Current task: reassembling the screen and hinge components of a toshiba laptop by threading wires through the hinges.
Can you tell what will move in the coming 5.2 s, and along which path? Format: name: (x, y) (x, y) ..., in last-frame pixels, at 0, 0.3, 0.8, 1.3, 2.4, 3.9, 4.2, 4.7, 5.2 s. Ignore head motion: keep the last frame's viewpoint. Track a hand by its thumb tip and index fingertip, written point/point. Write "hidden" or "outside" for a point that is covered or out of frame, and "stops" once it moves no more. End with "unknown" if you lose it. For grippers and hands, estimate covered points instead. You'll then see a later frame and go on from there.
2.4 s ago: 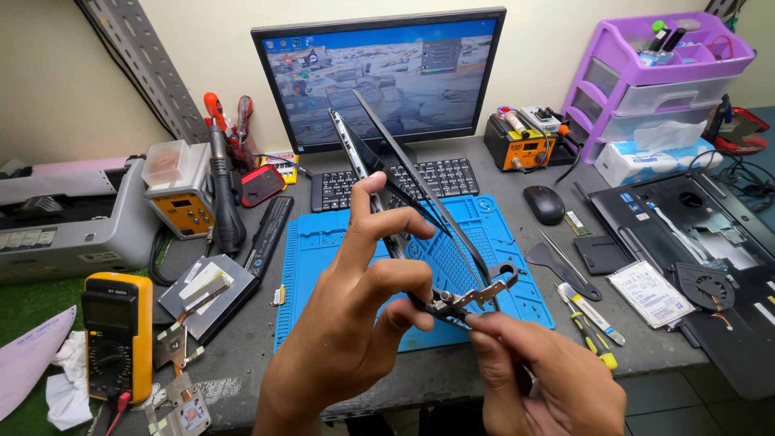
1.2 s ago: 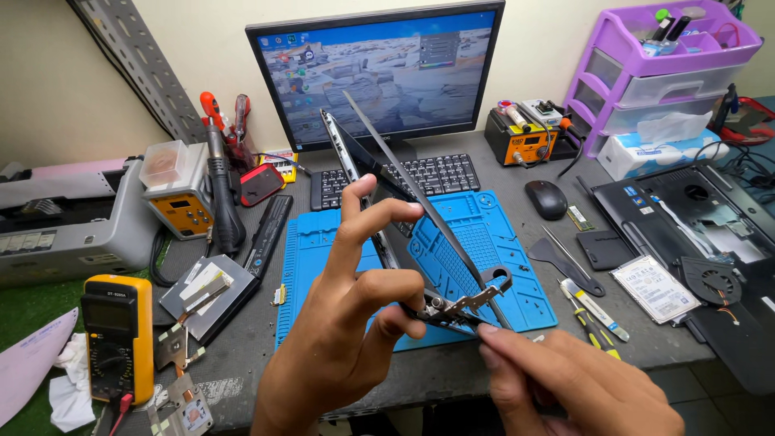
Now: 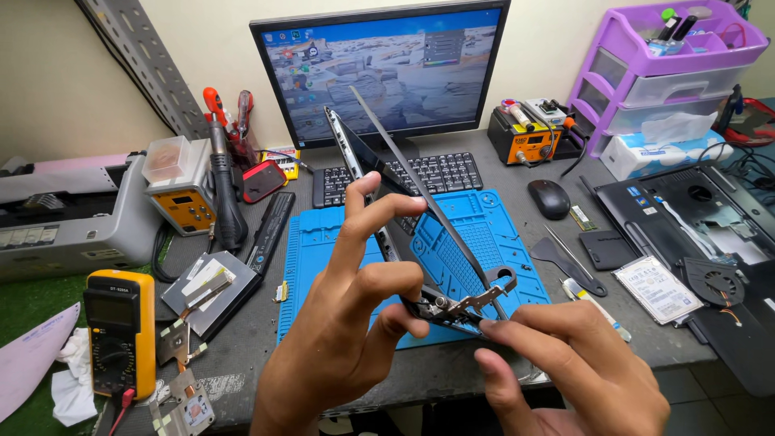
black laptop screen assembly with bezel and hinges: (402, 218) (401, 219) (404, 222) (402, 228) (401, 230) (353, 277) (351, 279) (350, 276) (361, 272)
left hand: (415, 292)/(418, 293) (415, 294)/(416, 297) (414, 297)/(411, 296) (410, 302)/(442, 254) (416, 314)/(427, 289) (339, 386)/(309, 340) (333, 370)/(294, 325) (330, 358)/(285, 317) (335, 350)/(294, 296)
right hand: (485, 339)/(485, 325) (467, 329)/(481, 319) (489, 340)/(473, 324) (470, 350)/(446, 344) (457, 341)/(454, 335) (348, 370)/(351, 373) (352, 360)/(360, 379) (343, 350)/(345, 353) (354, 346)/(362, 359)

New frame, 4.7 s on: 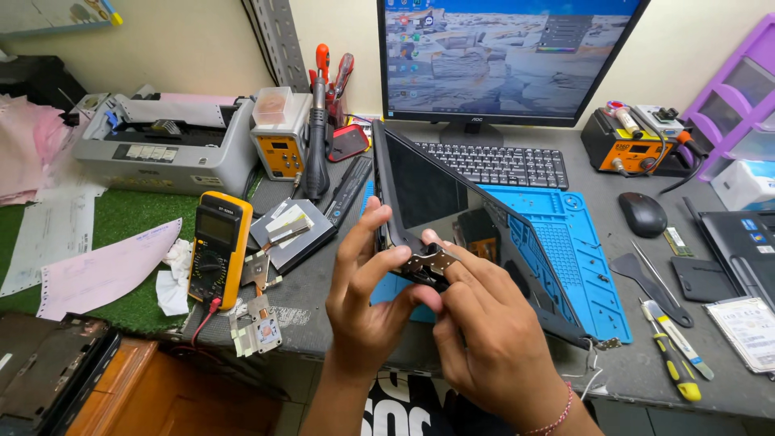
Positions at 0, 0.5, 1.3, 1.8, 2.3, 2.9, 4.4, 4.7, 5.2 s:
black laptop screen assembly with bezel and hinges: (463, 230) (472, 229) (481, 229) (478, 221) (484, 229) (512, 241) (515, 256) (517, 255) (498, 246)
left hand: (432, 300)/(399, 253) (436, 294)/(406, 237) (446, 286)/(418, 243) (440, 274)/(424, 232) (416, 260)/(446, 250) (450, 278)/(448, 279) (443, 315)/(427, 298) (435, 309)/(421, 303) (406, 292)/(397, 284)
right hand: (442, 297)/(440, 301) (450, 297)/(454, 311) (464, 299)/(462, 304) (472, 298)/(468, 301) (479, 316)/(478, 315) (495, 315)/(521, 326) (477, 302)/(518, 348) (471, 302)/(509, 342) (442, 284)/(475, 314)

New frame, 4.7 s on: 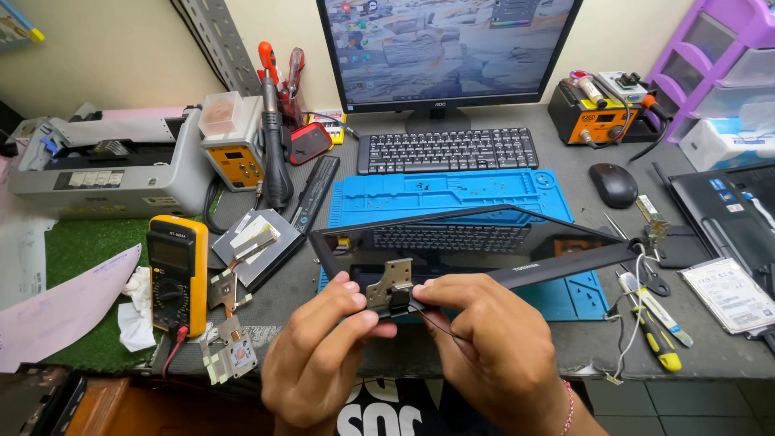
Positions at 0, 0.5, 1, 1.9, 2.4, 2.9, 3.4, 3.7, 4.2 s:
black laptop screen assembly with bezel and hinges: (466, 252) (447, 244) (439, 245) (435, 239) (427, 240) (426, 242) (432, 262) (441, 265) (449, 254)
left hand: (387, 318)/(368, 315) (354, 305)/(343, 297) (347, 323)/(324, 315) (333, 316)/(338, 307) (346, 326)/(342, 309) (337, 332)/(326, 313) (331, 330)/(327, 305) (331, 334)/(327, 315) (352, 325)/(338, 289)
right hand: (425, 307)/(464, 347) (395, 289)/(429, 319) (382, 301)/(405, 313) (372, 283)/(408, 301) (365, 314)/(430, 322) (364, 306)/(414, 319) (360, 312)/(413, 324) (373, 324)/(425, 328) (362, 324)/(395, 317)

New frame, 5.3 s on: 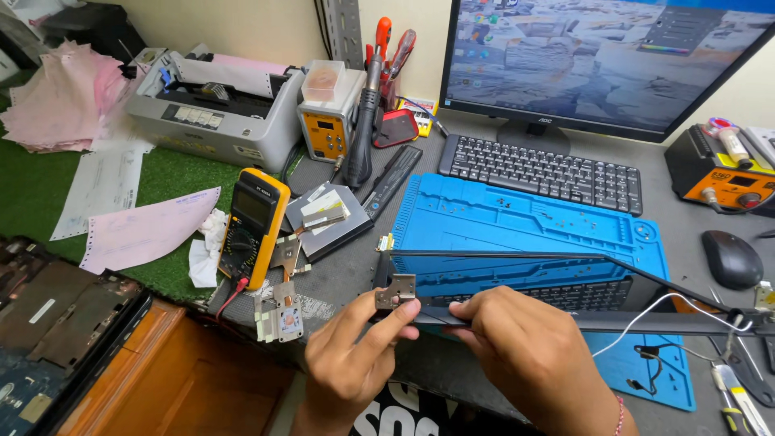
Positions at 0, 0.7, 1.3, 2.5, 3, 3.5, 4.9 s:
black laptop screen assembly with bezel and hinges: (551, 291) (535, 282) (508, 276) (660, 264) (668, 247) (676, 165) (769, 180)
left hand: (405, 314)/(416, 304) (382, 311)/(379, 309) (404, 312)/(383, 307) (572, 291)/(562, 270) (507, 241)/(506, 221) (475, 172)/(459, 153) (724, 199)/(719, 187)
right hand: (454, 327)/(471, 328) (454, 325)/(485, 332) (467, 315)/(504, 283) outside/(744, 335) outside outside outside

